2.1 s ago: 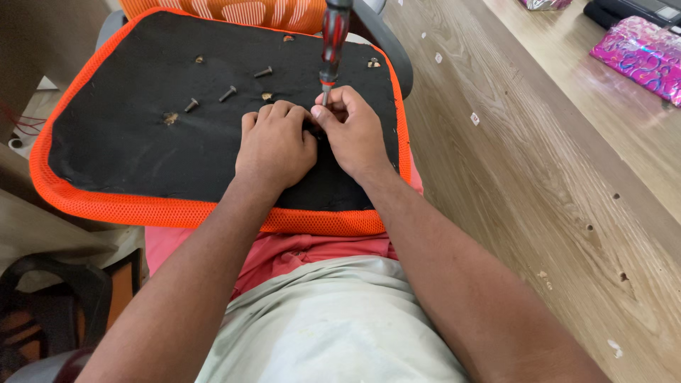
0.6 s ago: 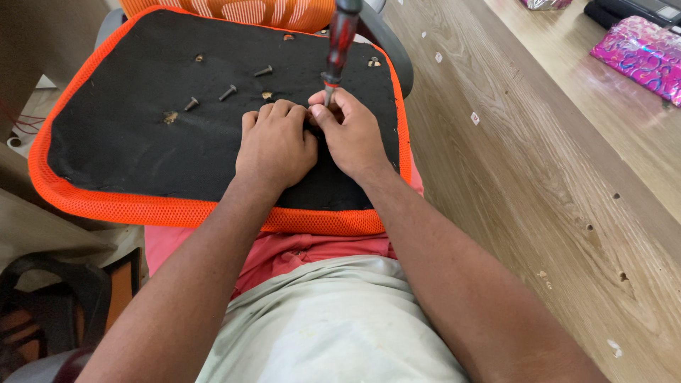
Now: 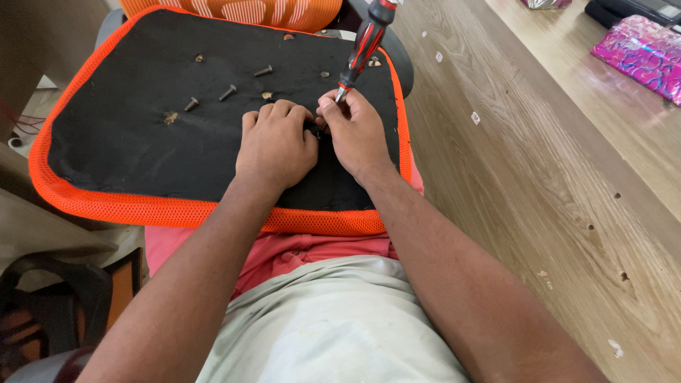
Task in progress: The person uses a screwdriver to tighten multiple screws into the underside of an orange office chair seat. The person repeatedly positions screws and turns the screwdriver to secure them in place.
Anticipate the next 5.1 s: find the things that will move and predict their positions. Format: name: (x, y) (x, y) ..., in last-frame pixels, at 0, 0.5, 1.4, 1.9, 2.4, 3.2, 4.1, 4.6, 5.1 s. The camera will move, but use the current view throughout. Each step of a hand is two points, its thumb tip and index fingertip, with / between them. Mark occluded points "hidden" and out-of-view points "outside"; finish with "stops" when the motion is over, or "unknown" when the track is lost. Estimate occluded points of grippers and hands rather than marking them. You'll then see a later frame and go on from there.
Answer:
red and black screwdriver: (362, 51) (348, 50) (349, 54) (342, 53) (349, 53) (333, 51) stops
right hand: (325, 101)/(322, 102) (323, 103)/(316, 102) (325, 107)/(320, 105) (323, 109)/(320, 107) (326, 107)/(321, 104) (317, 108)/(314, 109) (318, 113)/(313, 107) stops

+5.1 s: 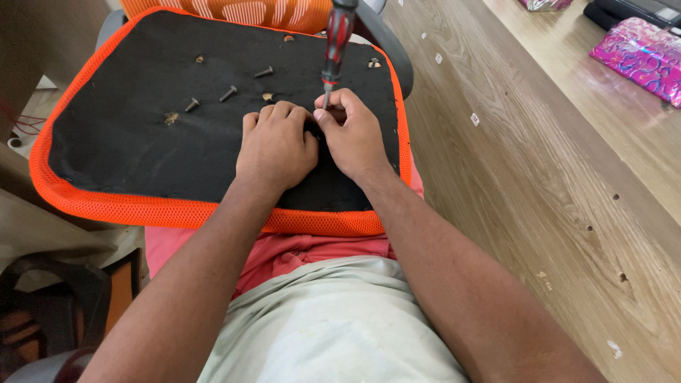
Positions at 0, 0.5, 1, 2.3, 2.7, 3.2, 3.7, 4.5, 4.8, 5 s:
red and black screwdriver: (334, 51) (337, 49) (338, 49) (329, 52) (328, 55) (362, 56) (319, 52) (296, 85) (303, 85) (304, 92)

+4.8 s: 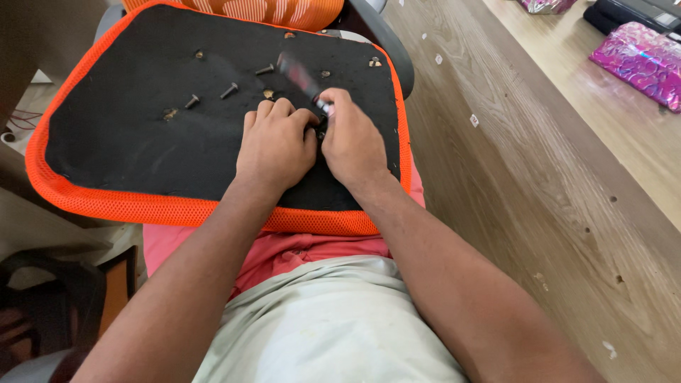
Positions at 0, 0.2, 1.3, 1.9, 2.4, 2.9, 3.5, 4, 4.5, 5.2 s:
red and black screwdriver: (304, 83) (306, 90) (302, 96) (282, 112) (273, 100) (288, 101) (318, 68) (338, 48) (313, 42) (310, 53)
dark metal screw: (264, 70) (264, 70) (264, 70) (264, 70) (264, 70) (264, 70) (264, 70) (284, 83) hidden hidden
left hand: (311, 131)/(313, 122) (310, 130)/(312, 123) (204, 116)/(208, 110) (214, 132)/(216, 125) (214, 130)/(215, 123) (205, 117)/(201, 115) (253, 76)/(249, 75) (281, 97)/(280, 88) (292, 95)/(286, 89) (294, 105)/(288, 103)
right hand: (331, 108)/(327, 98) (331, 110)/(326, 103) (335, 116)/(334, 110) (313, 130)/(308, 113) (312, 123)/(307, 106) (323, 114)/(319, 106) (328, 47)/(332, 54) (327, 50)/(326, 47) (296, 66)/(295, 61) (294, 78)/(298, 79)

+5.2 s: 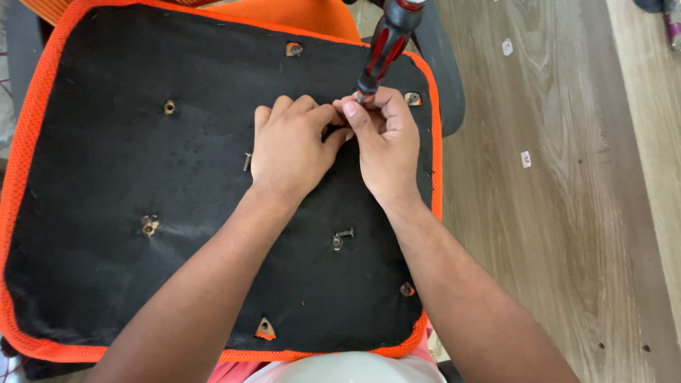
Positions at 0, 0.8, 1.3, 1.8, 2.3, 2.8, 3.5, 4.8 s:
red and black screwdriver: (383, 59) (370, 56) (373, 56) (362, 51) (389, 55) (334, 59) (376, 52) (372, 57)
left hand: (346, 131)/(336, 123) (344, 133)/(336, 126) (344, 133)/(335, 126) (342, 136)/(335, 128) (341, 135)/(335, 128) (341, 138)/(332, 132) stops
right hand: (353, 103)/(357, 100) (353, 104)/(349, 96) (347, 109)/(354, 101) (347, 108)/(343, 97) (353, 106)/(364, 99) (343, 113)/(349, 106) (355, 111)/(351, 104) (353, 112)/(354, 103)

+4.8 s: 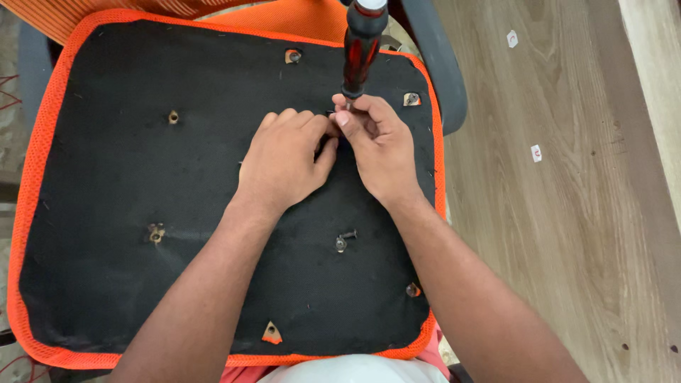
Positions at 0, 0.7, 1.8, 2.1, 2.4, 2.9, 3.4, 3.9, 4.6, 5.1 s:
red and black screwdriver: (359, 59) (346, 72) (322, 59) (280, 78) (290, 71) (323, 63) (333, 68) (336, 72) (342, 86) (342, 97)
dark metal screw: hidden hidden hidden hidden hidden hidden (338, 117) (340, 121) (342, 127) (335, 131)
left hand: (334, 141)/(327, 139) (335, 140)/(322, 141) (324, 136)/(327, 116) (331, 138)/(323, 116) (328, 127)/(316, 98) (318, 106)/(307, 123) (326, 112)/(311, 124) (328, 114)/(315, 122) (330, 126)/(317, 127) (327, 130)/(316, 128)
right hand: (345, 114)/(345, 105) (339, 120)/(343, 113) (355, 113)/(345, 109) (337, 117)/(327, 110) (325, 129)/(316, 118) (324, 129)/(323, 125) (356, 100)/(354, 108) (340, 117)/(345, 122) (348, 124)/(346, 137) (339, 136)/(343, 142)

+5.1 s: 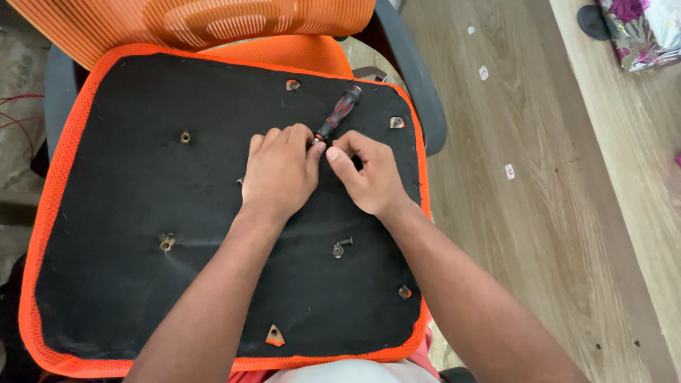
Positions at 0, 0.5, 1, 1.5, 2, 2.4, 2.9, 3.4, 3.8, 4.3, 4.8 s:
red and black screwdriver: (335, 117) (325, 112) (324, 110) (350, 115) (387, 126) (388, 128) (385, 118) (407, 110) (386, 83) stops
dark metal screw: (329, 148) (326, 150) (340, 230) stops
dark metal screw: hidden hidden hidden hidden (329, 136) (325, 140) (335, 138) (344, 146) stops
left hand: (322, 146)/(311, 145) (316, 143)/(304, 134) (315, 141)/(306, 130) (322, 149)/(322, 125) (332, 160)/(330, 126) (327, 146)/(325, 133) (341, 143)/(336, 135) (346, 150)/(338, 143) (342, 150)/(338, 140) (332, 155)/(336, 143) (330, 157)/(338, 141)
right hand: (333, 151)/(336, 157) (328, 166)/(333, 169) (352, 137)/(352, 140) (331, 127)/(366, 112) (396, 111)/(390, 99) (394, 112)/(391, 98) (389, 113)/(391, 89) (403, 117)/(440, 87) (371, 96)/(387, 66) (360, 120)/(359, 103) (352, 121)/(355, 110)

